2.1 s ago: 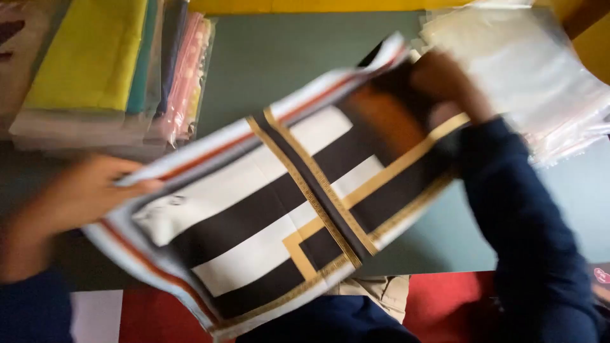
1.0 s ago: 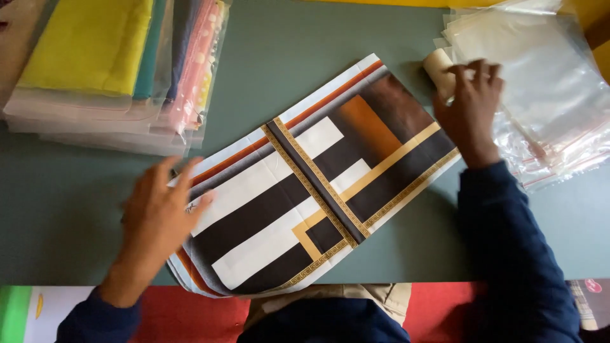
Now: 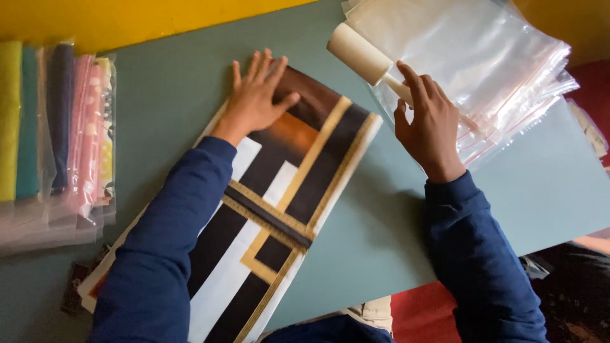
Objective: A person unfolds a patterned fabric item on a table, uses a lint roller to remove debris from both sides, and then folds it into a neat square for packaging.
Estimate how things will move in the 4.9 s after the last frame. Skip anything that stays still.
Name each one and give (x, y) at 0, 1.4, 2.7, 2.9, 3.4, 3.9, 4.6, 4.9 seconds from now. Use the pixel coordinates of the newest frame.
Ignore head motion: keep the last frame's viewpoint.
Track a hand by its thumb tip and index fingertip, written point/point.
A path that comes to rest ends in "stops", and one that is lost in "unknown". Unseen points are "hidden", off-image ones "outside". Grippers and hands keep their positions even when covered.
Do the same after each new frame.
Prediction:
cream lint roller: (376, 67) (339, 114) (248, 181) (243, 180) (278, 98) (277, 113) (192, 273) (189, 304)
left hand: (298, 99)/(286, 58) (257, 203)/(240, 144) (228, 193)/(224, 173) (231, 197)/(225, 167) (231, 199)/(227, 165) (231, 199)/(219, 157) stops
right hand: (404, 101)/(399, 65) (387, 125)/(385, 109) (327, 181)/(335, 164) (320, 187)/(328, 168) (351, 140)/(355, 119) (347, 161)/(347, 133) (231, 275)/(249, 253) (209, 277)/(228, 295)

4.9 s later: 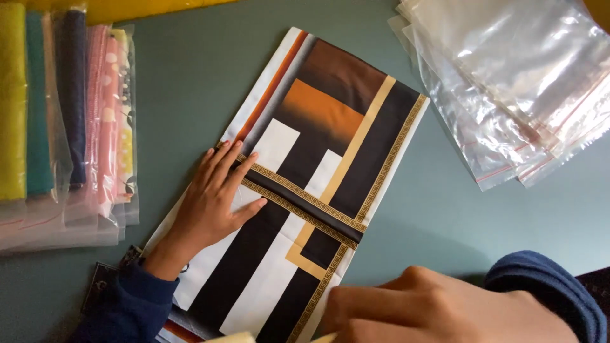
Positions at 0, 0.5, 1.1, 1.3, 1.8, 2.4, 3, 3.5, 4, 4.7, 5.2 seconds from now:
cream lint roller: (246, 338) (218, 322) (307, 158) (335, 88) (330, 83) (314, 140) (341, 46) (331, 50) (324, 98) (328, 62) (297, 140)
left hand: (264, 203)/(256, 154) (265, 203)/(257, 155) (266, 202)/(242, 146) (267, 202)/(243, 149) (267, 202)/(233, 140) (267, 202)/(230, 139) (268, 203)/(236, 146) (268, 203)/(235, 147) (268, 203)/(235, 147) (268, 200)/(232, 145) (240, 175)/(238, 155)
right hand: outside outside (356, 170)/(353, 164) (370, 123)/(370, 116) (360, 116)/(357, 101) (352, 130)/(360, 118) (368, 88)/(367, 70) (365, 71)/(370, 66) (360, 93)/(374, 87) (364, 87)/(376, 85) (329, 137)/(349, 130)

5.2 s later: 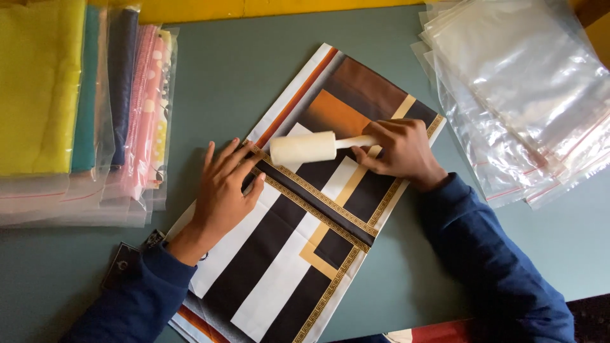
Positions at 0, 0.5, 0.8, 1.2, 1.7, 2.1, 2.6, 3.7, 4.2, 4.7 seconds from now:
cream lint roller: (321, 146) (322, 155) (323, 158) (328, 170) (371, 191) (392, 217) (385, 200) (363, 136) (365, 113) (354, 60)
left hand: (263, 173)/(263, 154) (271, 180)/(269, 172) (271, 180)/(270, 171) (274, 181)/(272, 171) (273, 182)/(276, 170) (272, 182)/(274, 170) (274, 185)/(276, 171) (280, 192)/(270, 158) (280, 191)/(263, 169) (279, 191)/(261, 170)
right hand: (352, 145)/(371, 141) (354, 137)/(364, 138) (354, 136)/(367, 141) (358, 141)/(372, 149) (395, 158)/(415, 176) (396, 174)/(425, 182) (397, 168)/(415, 180) (396, 162)/(403, 144) (399, 143)/(400, 129) (380, 100)/(382, 89)

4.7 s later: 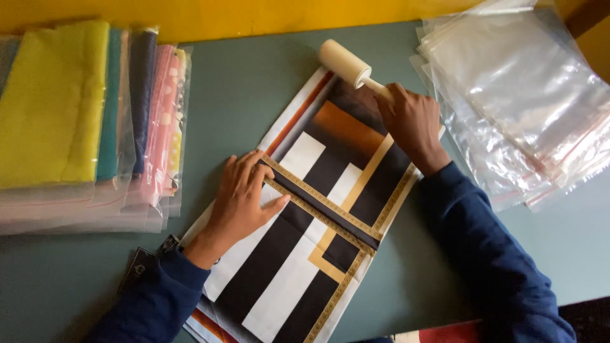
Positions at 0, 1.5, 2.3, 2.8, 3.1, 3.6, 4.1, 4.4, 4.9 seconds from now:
cream lint roller: (356, 74) (338, 106) (338, 105) (337, 106) (338, 142) (349, 90) (340, 96) (318, 144) (355, 82)
left hand: (288, 199)/(271, 178) (288, 200)/(271, 179) (287, 200)/(271, 178) (287, 200)/(271, 179) (288, 199)/(271, 177) (286, 193)/(280, 175) (285, 194)/(279, 170) stops
right hand: (382, 111)/(384, 101) (367, 124)/(379, 117) (368, 125)/(377, 117) (368, 125)/(379, 117) (364, 138)/(388, 133) (365, 123)/(384, 115) (361, 127)/(379, 114) (356, 138)/(371, 128) (374, 116)/(390, 105)

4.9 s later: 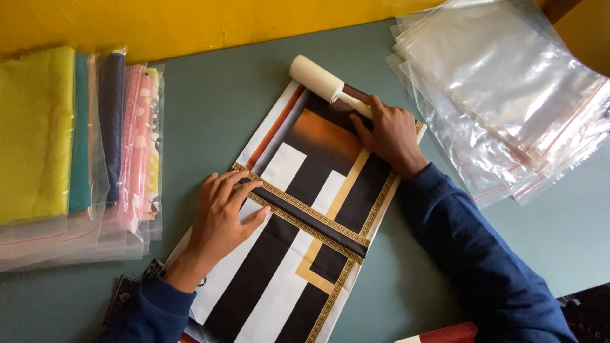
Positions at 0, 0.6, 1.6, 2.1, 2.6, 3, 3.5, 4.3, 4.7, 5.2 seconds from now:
cream lint roller: (330, 88) (326, 92) (326, 93) (304, 138) (300, 165) (322, 108) (304, 143) (321, 121) (397, 111) (410, 136)
left hand: (267, 208)/(260, 183) (267, 209)/(260, 183) (271, 208)/(254, 171) (265, 204)/(257, 185) (262, 202)/(254, 189) (262, 203)/(255, 187) (266, 205)/(258, 182) (266, 208)/(254, 187) (283, 240)/(263, 187) (288, 258)/(288, 196)
right hand: (352, 120)/(368, 108) (351, 123)/(365, 110) (351, 123)/(365, 109) (339, 138)/(360, 135) (340, 161)/(345, 153) (356, 129)/(364, 117) (346, 142)/(358, 138) (360, 139)/(376, 127) (428, 142)/(440, 141) (448, 165)/(462, 172)

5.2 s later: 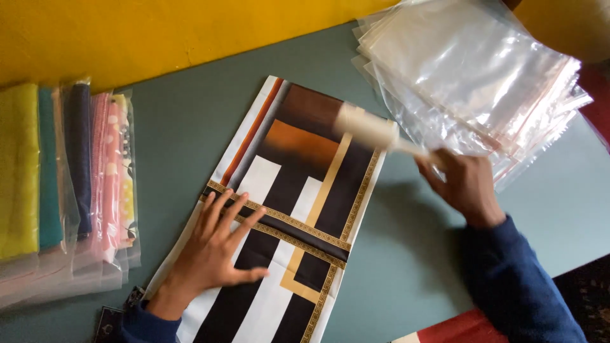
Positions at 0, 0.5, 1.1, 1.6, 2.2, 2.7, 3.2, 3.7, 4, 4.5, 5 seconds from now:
cream lint roller: (381, 134) (399, 155) (340, 209) (338, 190) (382, 204) (389, 151) (411, 125) (418, 118) (370, 183) (363, 179) (341, 185)
left hand: (268, 270)/(263, 207) (278, 318)/(291, 236) (274, 253)/(268, 208) (276, 283)/(282, 226) (270, 310)/(289, 236) (268, 311)/(286, 235) (274, 297)/(285, 233) (277, 298)/(285, 230) (267, 249)/(262, 209) (253, 228)/(245, 206) (251, 231)/(238, 201)
right hand: (420, 160)/(435, 165) (434, 177)/(450, 185) (381, 205)/(387, 197) (372, 186)/(376, 174) (401, 180)/(414, 193) (414, 176)/(428, 180) (427, 161)/(440, 165) (444, 147)/(454, 156) (406, 185)/(408, 170) (389, 172)/(397, 162) (365, 172)/(370, 155)

